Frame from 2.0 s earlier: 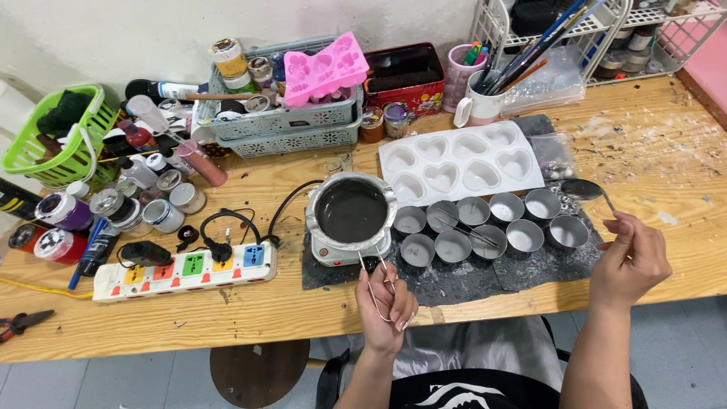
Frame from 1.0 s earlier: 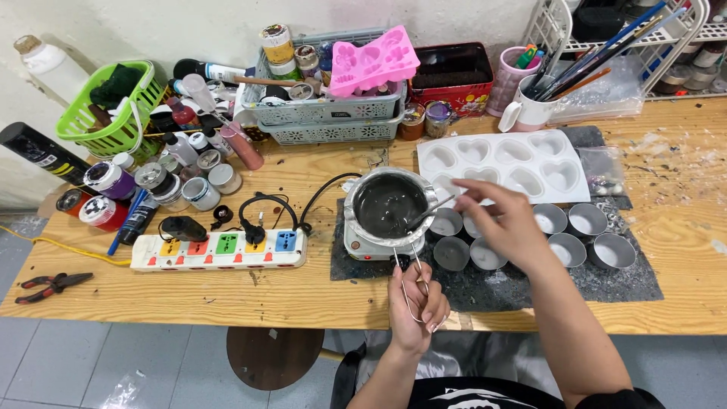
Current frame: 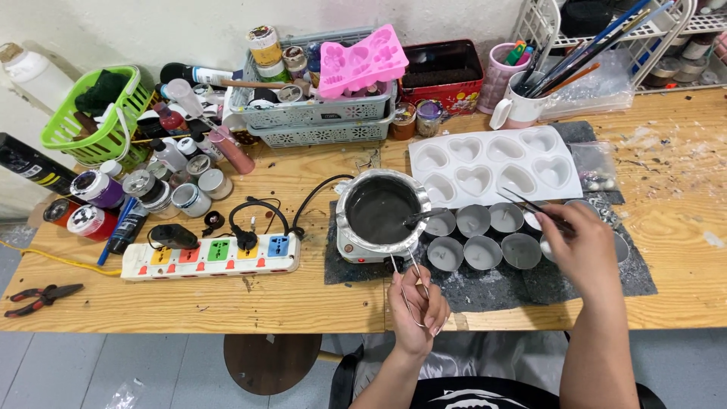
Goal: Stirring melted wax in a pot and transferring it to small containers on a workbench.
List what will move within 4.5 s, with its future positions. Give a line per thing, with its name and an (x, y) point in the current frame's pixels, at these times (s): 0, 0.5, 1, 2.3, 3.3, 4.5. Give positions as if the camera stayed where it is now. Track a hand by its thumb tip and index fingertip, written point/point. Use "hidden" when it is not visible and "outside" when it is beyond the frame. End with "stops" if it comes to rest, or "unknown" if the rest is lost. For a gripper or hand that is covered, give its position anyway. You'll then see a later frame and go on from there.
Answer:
metal spoon: (424, 216) (424, 216) (424, 216) (424, 216) (409, 190) (404, 203)
long metal tweezers: (535, 208) (532, 222) (520, 199) (497, 235) (474, 251) (474, 251)
small round metal cup: (473, 220) (473, 220) (478, 201) (371, 212) (371, 212) (372, 200)
right hand: (538, 217)/(543, 209) (532, 226)/(538, 219) (532, 205)/(534, 202) (492, 235)/(495, 223) (419, 183)/(413, 177) (424, 171)/(420, 173)

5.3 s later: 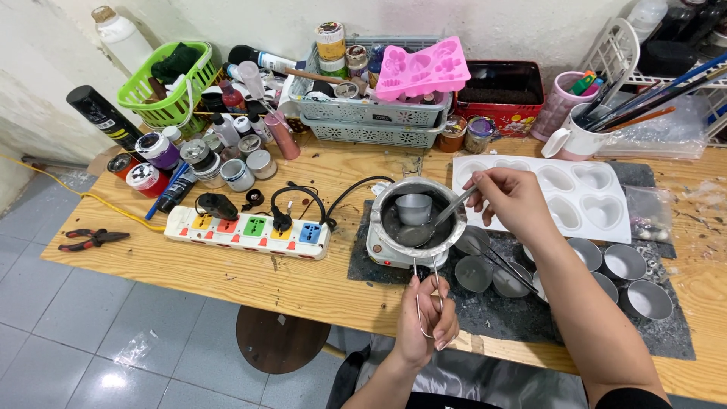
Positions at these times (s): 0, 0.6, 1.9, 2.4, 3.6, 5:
metal spoon: (441, 216) (449, 202) (453, 181) (435, 206) (443, 219) (434, 212)
small round metal cup: (413, 208) (407, 210) (421, 211) (418, 210) (421, 225) (424, 211)
right hand: (477, 176)/(467, 187) (470, 181)/(465, 181) (493, 178)/(488, 174) (446, 219)/(446, 207) (455, 208)/(457, 202) (453, 224)/(444, 210)

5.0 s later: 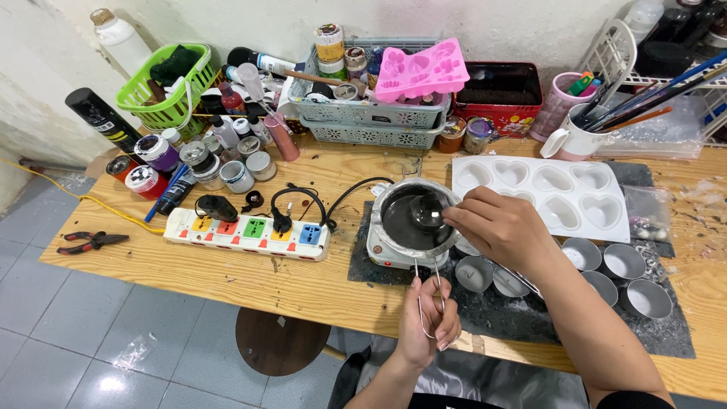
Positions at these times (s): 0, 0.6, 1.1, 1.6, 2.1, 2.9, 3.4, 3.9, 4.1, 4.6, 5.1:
metal spoon: (436, 214) (440, 210) (443, 207) (440, 205) (440, 212) (423, 217) (433, 220) (438, 217) (444, 213) (438, 216) (449, 206)
small round metal cup: (426, 212) (425, 220) (433, 218) (425, 214) (428, 219) (410, 221) (420, 227) (427, 224) (436, 225) (432, 225) (437, 217)
left hand: (411, 276)/(444, 297) (411, 276)/(444, 296) (410, 276)/(444, 296) (410, 276)/(444, 296) (411, 276)/(444, 296) (411, 276)/(444, 298) (415, 276)/(446, 298) (415, 281)/(438, 300) (397, 280)/(412, 293) (392, 273)/(373, 252) (386, 263)/(371, 244)
right hand: (455, 225)/(447, 212) (459, 229)/(453, 217) (459, 226)/(453, 214) (461, 222)/(453, 211) (458, 230)/(450, 218) (443, 235)/(433, 221) (451, 233)/(443, 222) (459, 233)/(448, 222) (461, 228)/(453, 219) (455, 235)/(449, 226) (466, 214)/(466, 206)

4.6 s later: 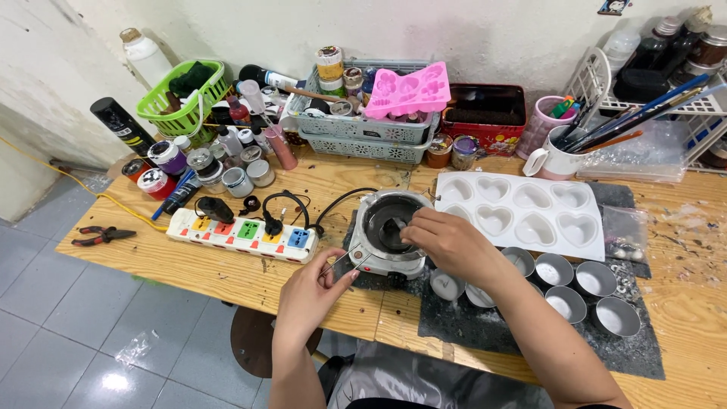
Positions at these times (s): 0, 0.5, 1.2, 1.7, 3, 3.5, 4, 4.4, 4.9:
metal spoon: (399, 225) (409, 216) (405, 223) (410, 218) (409, 237) (432, 218) (422, 225) (411, 240) (413, 229)
right hand: (415, 243)/(408, 235) (425, 224)/(424, 217) (416, 240)/(412, 234) (418, 222)/(423, 221) (414, 256)/(414, 249) (447, 201)/(442, 208) (447, 206)/(442, 212) (427, 240)/(426, 239) (423, 239)/(421, 233)

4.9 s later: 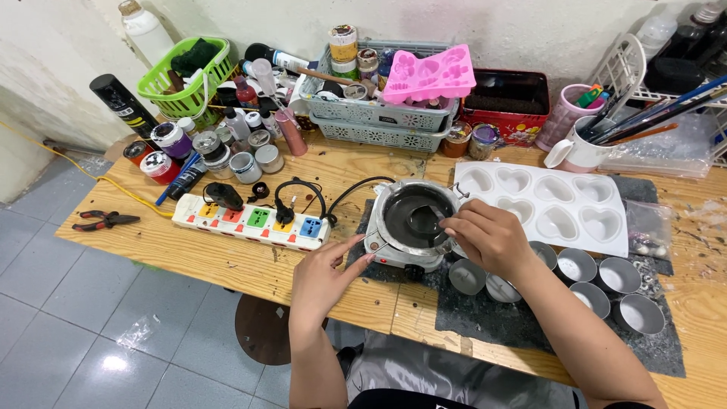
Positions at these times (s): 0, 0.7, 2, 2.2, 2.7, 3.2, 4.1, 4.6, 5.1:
metal spoon: (437, 218) (436, 222) (428, 223) (432, 216) (433, 217) (437, 206) (448, 214) (454, 189) (445, 206)
small round metal cup: (425, 222) (425, 225) (417, 221) (417, 217) (419, 222) (425, 222) (419, 232) (425, 201) (418, 221)
right hand: (448, 229)/(446, 223) (440, 242)/(442, 233) (445, 226)/(442, 218) (443, 225)/(441, 216) (445, 226)/(443, 219) (451, 209)/(451, 209) (471, 189)/(461, 197) (491, 178)/(480, 182) (466, 207)/(465, 205)

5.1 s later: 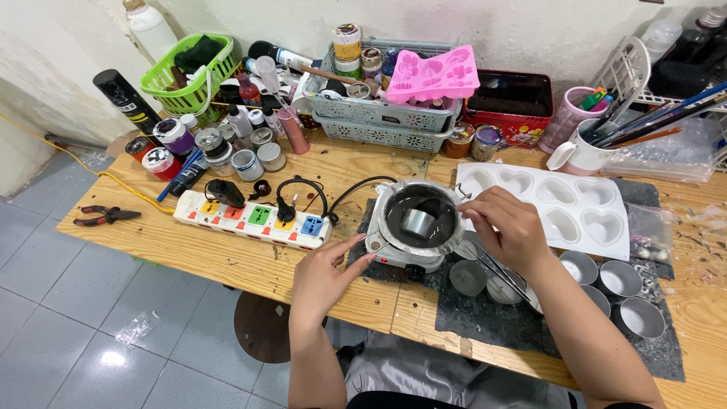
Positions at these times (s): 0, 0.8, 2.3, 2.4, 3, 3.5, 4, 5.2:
right hand: (467, 208)/(465, 206) (451, 213)/(448, 213) (475, 201)/(471, 203) (474, 205)/(471, 209) (449, 225)/(446, 221) (474, 193)/(464, 197) (473, 192)/(462, 205) (477, 197)/(479, 186)

